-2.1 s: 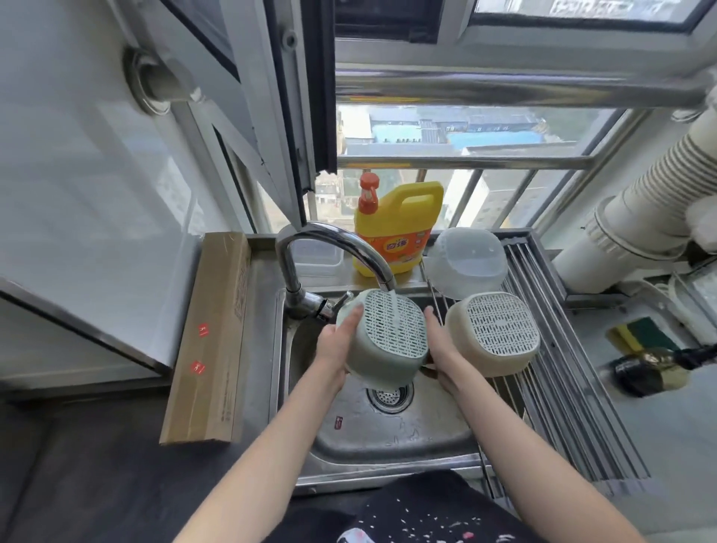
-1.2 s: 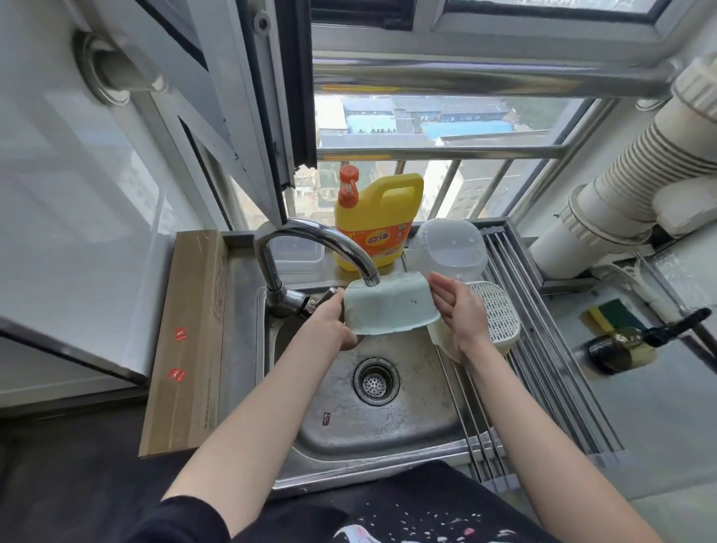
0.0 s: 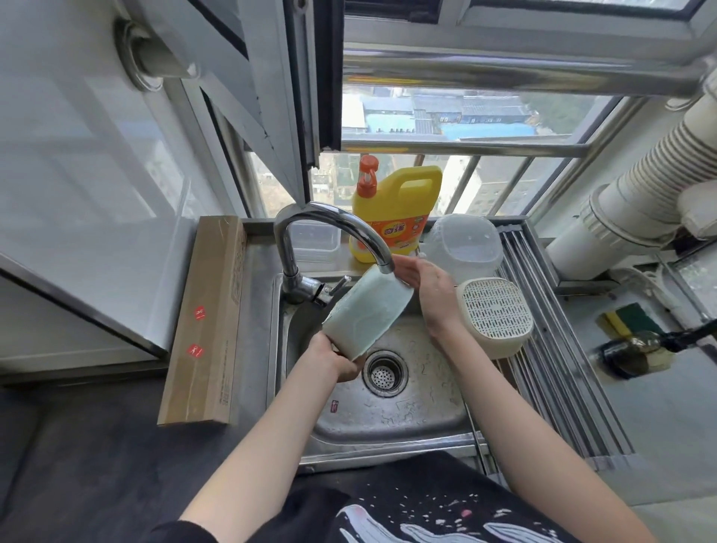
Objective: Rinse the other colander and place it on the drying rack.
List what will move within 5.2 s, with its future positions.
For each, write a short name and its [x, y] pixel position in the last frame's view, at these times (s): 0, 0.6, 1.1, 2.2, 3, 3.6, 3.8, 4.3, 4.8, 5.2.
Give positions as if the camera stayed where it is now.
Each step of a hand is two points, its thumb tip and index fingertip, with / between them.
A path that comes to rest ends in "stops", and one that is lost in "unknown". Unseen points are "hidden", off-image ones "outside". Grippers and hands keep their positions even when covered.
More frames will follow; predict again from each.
light green plastic colander: [367, 311] [394, 312] [397, 308] [350, 314] [367, 317] [383, 315] [383, 315] [386, 308] [401, 288] [426, 278]
left hand: [347, 328]/[354, 328] [375, 277]/[384, 285] [375, 300]/[390, 316] [340, 376]/[355, 339] [314, 296]/[357, 324] [348, 338]/[367, 308] [351, 347]/[364, 308] [371, 336]/[373, 327] [395, 295]/[387, 311] [407, 307]/[413, 302]
right hand: [418, 260]/[394, 259] [423, 276]/[413, 292] [428, 267]/[413, 269] [388, 284]/[377, 287] [395, 269]/[389, 308] [423, 305]/[412, 281] [421, 312]/[401, 279] [409, 292]/[401, 263] [428, 278]/[418, 238] [405, 320]/[402, 297]

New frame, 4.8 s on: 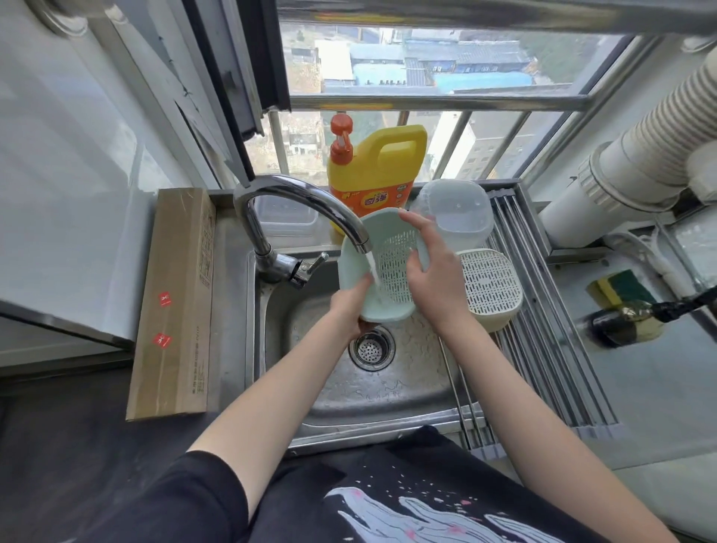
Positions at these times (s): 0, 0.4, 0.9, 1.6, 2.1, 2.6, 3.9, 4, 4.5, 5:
light green plastic colander: [383, 265] [410, 254] [390, 267] [395, 272] [363, 292] [360, 275] [362, 247] [364, 244] [374, 296] [386, 276]
left hand: [377, 271]/[370, 288] [390, 285]/[396, 279] [370, 279]/[391, 299] [347, 271]/[371, 285] [345, 282]/[325, 294] [335, 268]/[318, 274] [354, 294]/[365, 282] [341, 268]/[370, 278] [335, 280]/[336, 276] [356, 297]/[353, 282]
right hand: [410, 256]/[399, 211] [387, 301]/[384, 276] [366, 328]/[362, 312] [340, 275]/[340, 270] [377, 303]/[346, 270] [378, 322]/[376, 306] [380, 309]/[342, 290] [382, 305]/[347, 284] [429, 314]/[404, 317] [411, 296]/[402, 293]

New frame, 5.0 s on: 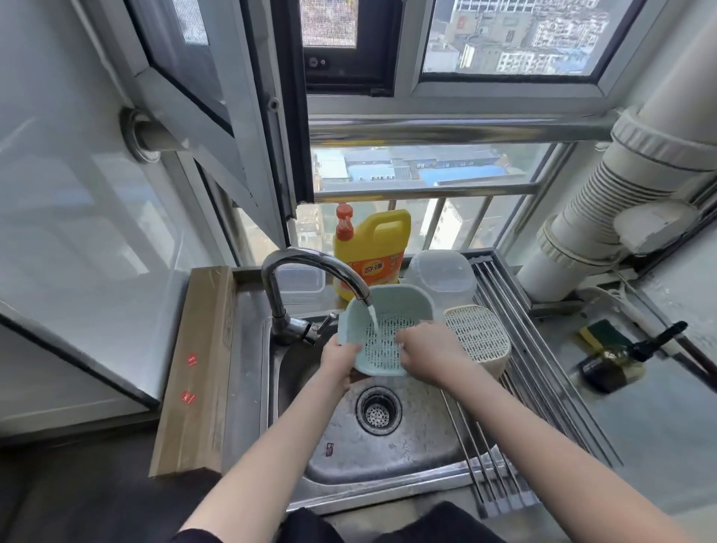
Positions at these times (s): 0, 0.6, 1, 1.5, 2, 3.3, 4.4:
light green plastic colander: [387, 329] [396, 330] [380, 330] [376, 323] [376, 356] [398, 380] [380, 394]
left hand: [361, 350]/[358, 338] [354, 320]/[363, 336] [360, 357]/[357, 335] [349, 320]/[355, 331] [338, 328]/[339, 350] [344, 384]/[382, 348] [315, 308]/[302, 299]
right hand: [409, 343]/[402, 343] [356, 313]/[354, 322] [403, 324]/[384, 302] [414, 312]/[421, 305] [409, 350]/[409, 343] [414, 360]/[400, 377] [406, 354]/[401, 367]

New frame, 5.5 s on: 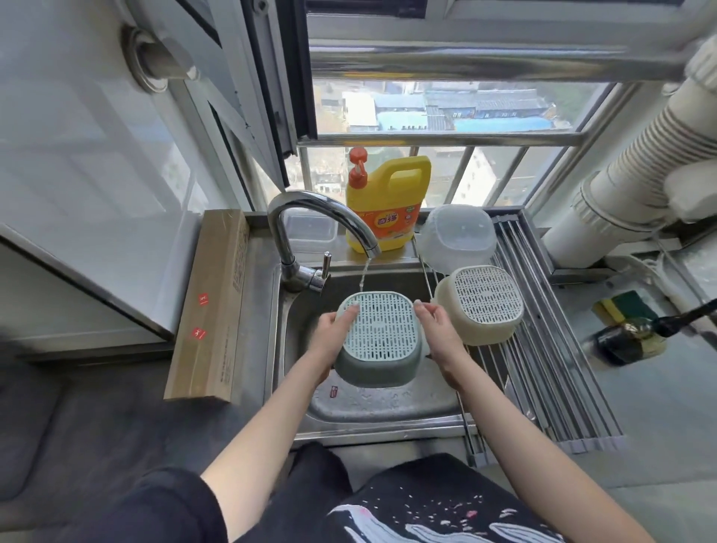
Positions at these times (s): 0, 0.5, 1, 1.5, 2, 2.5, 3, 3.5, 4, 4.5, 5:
light green plastic colander: [379, 336] [393, 339] [418, 347] [491, 385] [505, 385] [506, 384] [504, 385] [507, 385] [494, 386] stops
left hand: [360, 302]/[351, 318] [364, 309]/[346, 315] [396, 324]/[385, 333] [468, 362]/[444, 373] [489, 361]/[445, 349] [458, 390]/[443, 363] [462, 403]/[457, 390] [460, 396]/[458, 389] [443, 395]/[443, 390] [443, 405]/[444, 396] [436, 338]/[436, 329]
right hand: [413, 305]/[413, 308] [416, 318]/[422, 311] [449, 324]/[449, 315] [524, 362]/[522, 350] [546, 368]/[537, 356] [549, 365]/[545, 350] [543, 361]/[538, 346] [544, 363]/[539, 342] [523, 361]/[525, 343] [520, 363]/[521, 344] [528, 358]/[524, 341]

